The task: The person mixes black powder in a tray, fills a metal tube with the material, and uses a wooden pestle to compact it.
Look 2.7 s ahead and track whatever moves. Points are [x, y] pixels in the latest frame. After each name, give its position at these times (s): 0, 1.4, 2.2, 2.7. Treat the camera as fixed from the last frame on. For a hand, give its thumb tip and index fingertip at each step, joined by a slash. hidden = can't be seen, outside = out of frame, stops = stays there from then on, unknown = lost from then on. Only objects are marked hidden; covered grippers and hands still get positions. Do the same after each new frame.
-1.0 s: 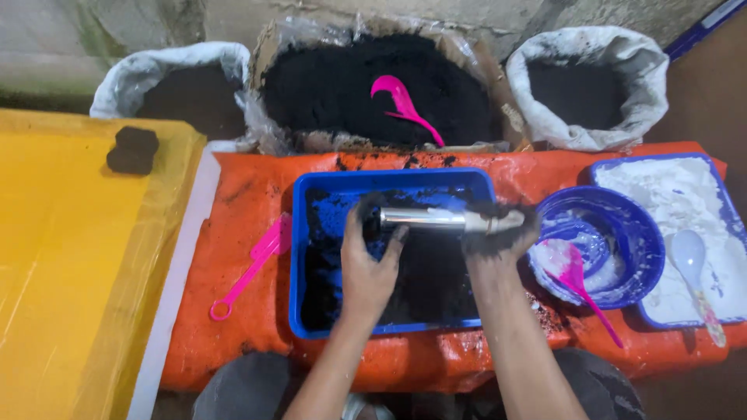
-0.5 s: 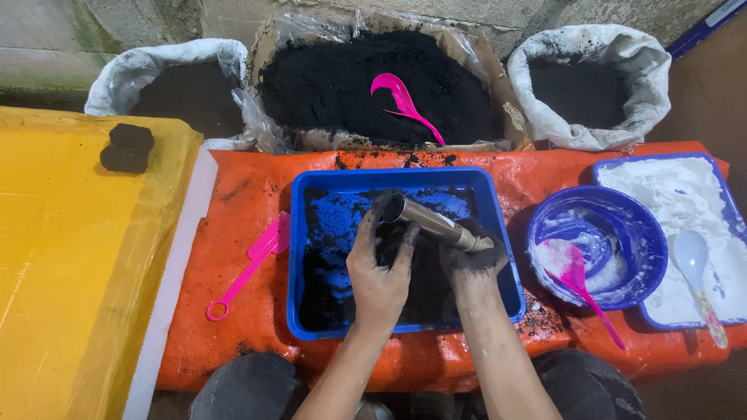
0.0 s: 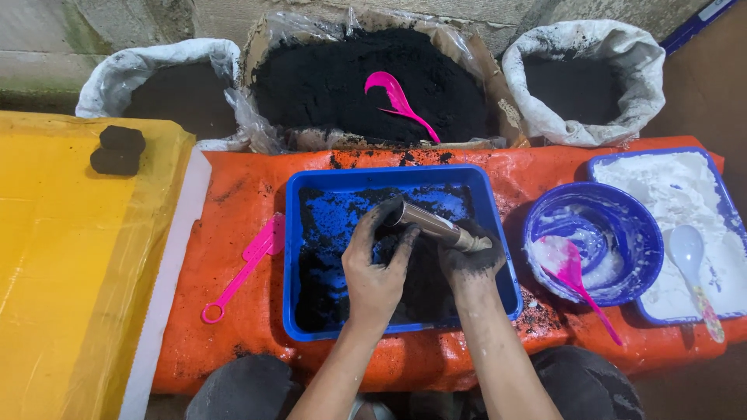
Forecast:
shiny metal tube: [426, 222] [428, 218] [443, 228] [430, 222]
left hand: [419, 228]/[396, 203] [394, 216]/[391, 207] [421, 226]/[416, 208] [405, 223]/[400, 197]
right hand: [453, 196]/[454, 204] [473, 222]/[478, 227] [484, 237]/[484, 237] [468, 241]/[483, 249]

